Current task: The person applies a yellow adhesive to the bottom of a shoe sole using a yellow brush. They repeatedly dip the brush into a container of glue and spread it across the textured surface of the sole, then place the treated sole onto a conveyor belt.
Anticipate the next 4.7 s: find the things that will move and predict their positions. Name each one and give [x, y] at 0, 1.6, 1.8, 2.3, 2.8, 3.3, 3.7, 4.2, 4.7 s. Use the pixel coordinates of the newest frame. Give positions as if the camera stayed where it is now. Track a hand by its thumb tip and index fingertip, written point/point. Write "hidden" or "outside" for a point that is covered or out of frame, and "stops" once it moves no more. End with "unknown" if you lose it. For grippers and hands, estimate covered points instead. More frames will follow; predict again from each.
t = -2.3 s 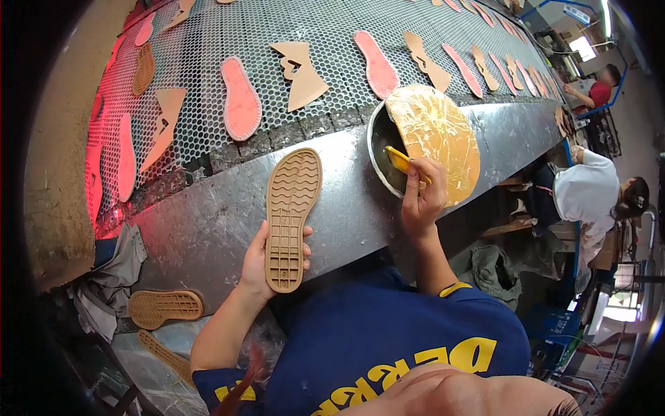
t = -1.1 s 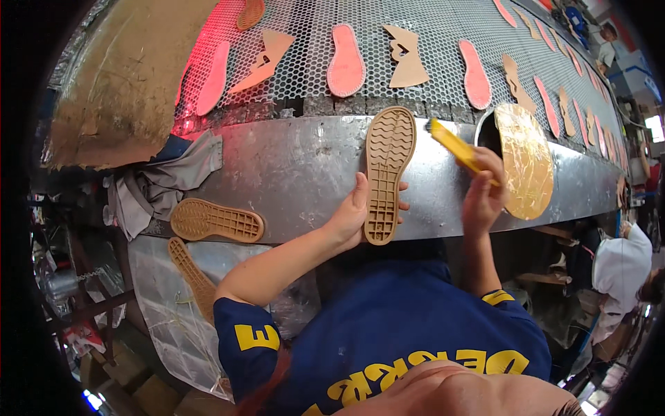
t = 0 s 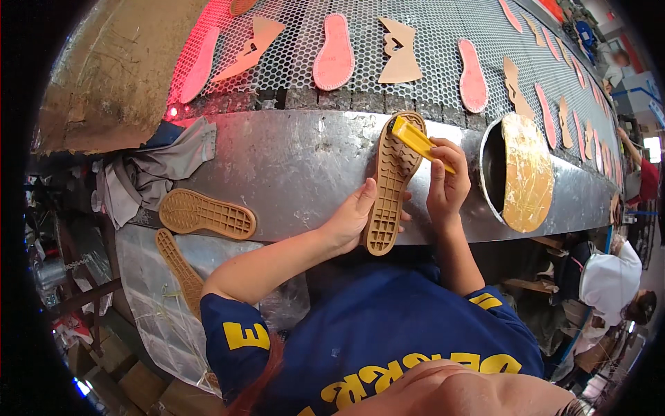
tan rubber shoe sole: [393, 182] [404, 178] [402, 179] [399, 182] [393, 174] [367, 220] [371, 211] [374, 214] [391, 227]
yellow glue brush: [421, 145] [410, 245] [410, 246] [413, 235] [534, 183] [517, 184] [524, 180] [480, 194] [451, 216]
left hand: [369, 176]/[400, 179] [367, 164]/[414, 174] [365, 165]/[412, 174] [363, 166]/[410, 176] [394, 189]/[400, 167] [396, 240]/[401, 180] [405, 229]/[404, 170] [423, 230]/[414, 167] [437, 248]/[441, 193]
right hand: [433, 157]/[434, 151] [432, 268]/[432, 253] [438, 262]/[435, 254] [450, 224]/[444, 219] [548, 209]/[551, 201] [527, 193]/[529, 187] [540, 188]/[535, 182] [491, 258]/[489, 219] [456, 286]/[459, 246]

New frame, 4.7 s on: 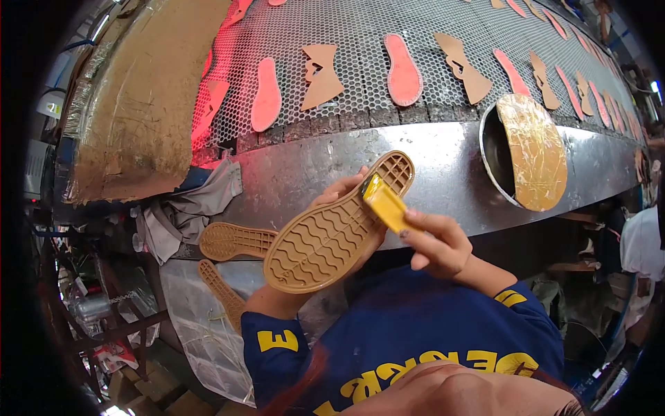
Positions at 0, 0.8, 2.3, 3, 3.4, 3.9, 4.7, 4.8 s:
tan rubber shoe sole: [338, 224] [359, 224] [391, 207] [420, 204] [434, 203] [443, 199] [456, 199] [461, 196]
yellow glue brush: [389, 207] [428, 197] [425, 210] [428, 223] [437, 227] [446, 225] [475, 233] [498, 215]
left hand: [386, 237]/[380, 188] [408, 237]/[411, 188] [429, 198]/[405, 160] [455, 206]/[437, 166] [469, 213]/[457, 172] [478, 216]/[463, 170] [494, 208]/[482, 167] [500, 208]/[486, 164]
right hand: [405, 270]/[404, 232] [443, 238]/[447, 210] [446, 265]/[448, 232] [448, 284]/[450, 249] [461, 288]/[462, 253] [476, 276]/[473, 245] [503, 276]/[506, 253] [510, 260]/[526, 238]

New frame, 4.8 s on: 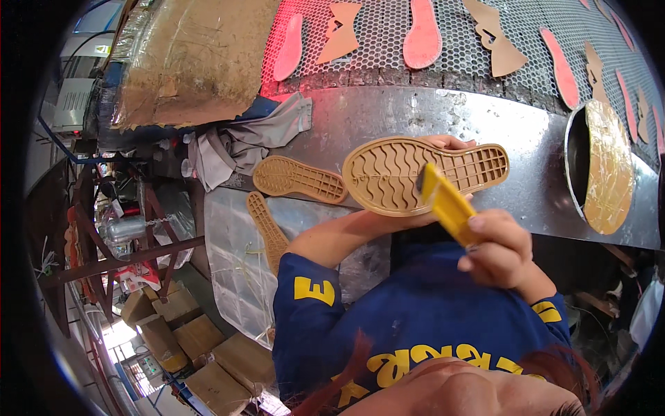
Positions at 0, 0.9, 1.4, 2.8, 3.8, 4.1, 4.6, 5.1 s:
tan rubber shoe sole: [424, 175] [448, 161] [454, 172] [462, 173] outside outside stops
yellow glue brush: [449, 206] [536, 144] [541, 147] [498, 185] [536, 149] [534, 153] [533, 155] [625, 213]
tan rubber shoe sole: [299, 180] [299, 180] [299, 180] [299, 180] [299, 180] [299, 180] [295, 187] [410, 147]
left hand: [469, 202]/[466, 147] [430, 136]/[482, 150] [434, 136]/[487, 161] [441, 138]/[489, 154] outside [421, 132]/[409, 80] [332, 179]/[289, 159] [390, 179]/[382, 136]
right hand: [451, 264]/[473, 247] [528, 145]/[537, 128] [529, 146]/[531, 131] [492, 194]/[490, 174] [534, 151]/[536, 142] [528, 155]/[532, 145] [526, 155]/[531, 141] [607, 221]/[628, 223]

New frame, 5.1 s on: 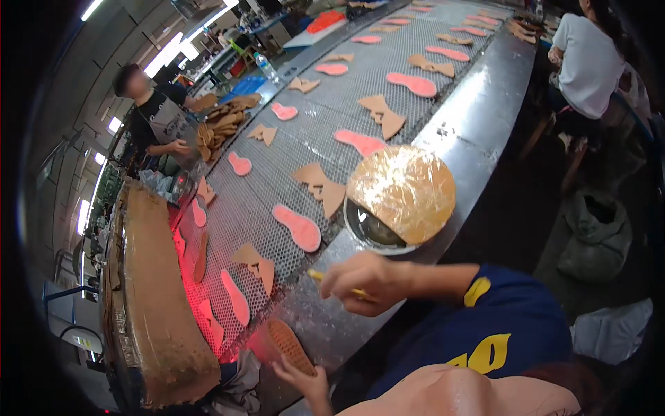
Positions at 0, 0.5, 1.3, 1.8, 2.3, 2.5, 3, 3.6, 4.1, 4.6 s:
yellow glue brush: [338, 284] [333, 297] [326, 315] [328, 283] [374, 229] [378, 234] stops
tan rubber shoe sole: [292, 350] [294, 346] [294, 345] [292, 347] [298, 349] [292, 324] [301, 311] [293, 315] [292, 316] [304, 315]
left hand: [310, 369]/[279, 356] [318, 364]/[289, 355] [316, 362]/[289, 354] [310, 366]/[283, 362] [314, 355]/[297, 345] [291, 331]/[299, 317] [297, 319]/[312, 303] [292, 322]/[303, 305] [290, 324]/[305, 308] [298, 320]/[315, 305]
right hand: [337, 302]/[331, 295] [355, 354]/[361, 375] [352, 374]/[356, 381] [342, 319]/[337, 329] [376, 233]/[372, 229] [380, 236]/[375, 232] stops

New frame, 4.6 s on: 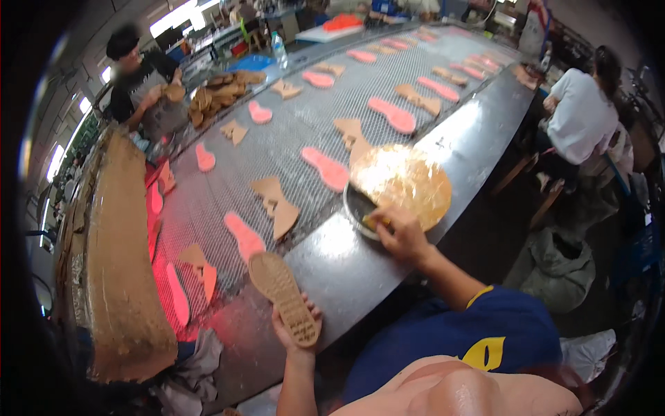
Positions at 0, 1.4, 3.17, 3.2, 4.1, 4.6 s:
yellow glue brush: [378, 220] [388, 214] [406, 195] [405, 196] [432, 146] [410, 189]
tan rubber shoe sole: [285, 297] [292, 295] [314, 278] [314, 277] [305, 262] [325, 261]
left hand: [273, 306]/[294, 292] [282, 304]/[300, 290] [304, 289]/[321, 273] [304, 289]/[322, 273] [301, 287]/[323, 265] [319, 276]/[334, 260]
right hand: [378, 224]/[376, 220] [388, 217]/[386, 211] [406, 199]/[406, 194] [407, 198]/[407, 194] [449, 146]/[441, 138] [414, 187]/[412, 182]

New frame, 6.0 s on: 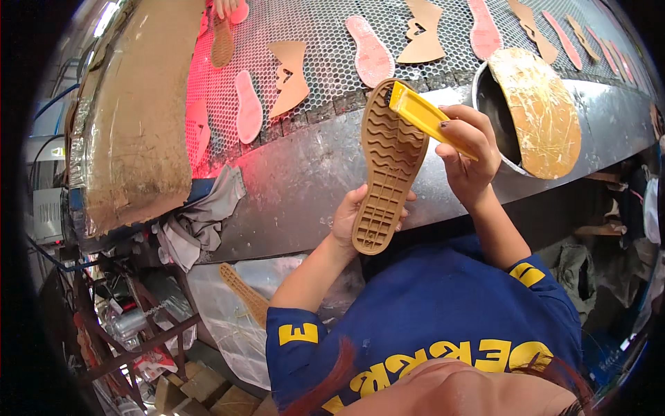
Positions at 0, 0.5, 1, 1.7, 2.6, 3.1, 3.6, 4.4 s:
yellow glue brush: [428, 118] [419, 120] [400, 157] [400, 152] [374, 224] [373, 231] [382, 220] [511, 131]
tan rubber shoe sole: [390, 166] [393, 173] [381, 168] [369, 161] [361, 157] [370, 162] [387, 164] [349, 201]
left hand: [359, 183]/[401, 180] [370, 193]/[401, 173] [344, 177]/[392, 172] [333, 168]/[385, 165] [325, 163]/[376, 153] [344, 163]/[385, 157] [358, 166]/[396, 163] [388, 199]/[355, 156]
right hand: [427, 148]/[446, 122] [421, 151]/[439, 124] [413, 183]/[421, 156] [406, 185]/[420, 153] [380, 255]/[390, 229] [387, 252]/[388, 233] [404, 212]/[402, 211] [524, 135]/[520, 128]

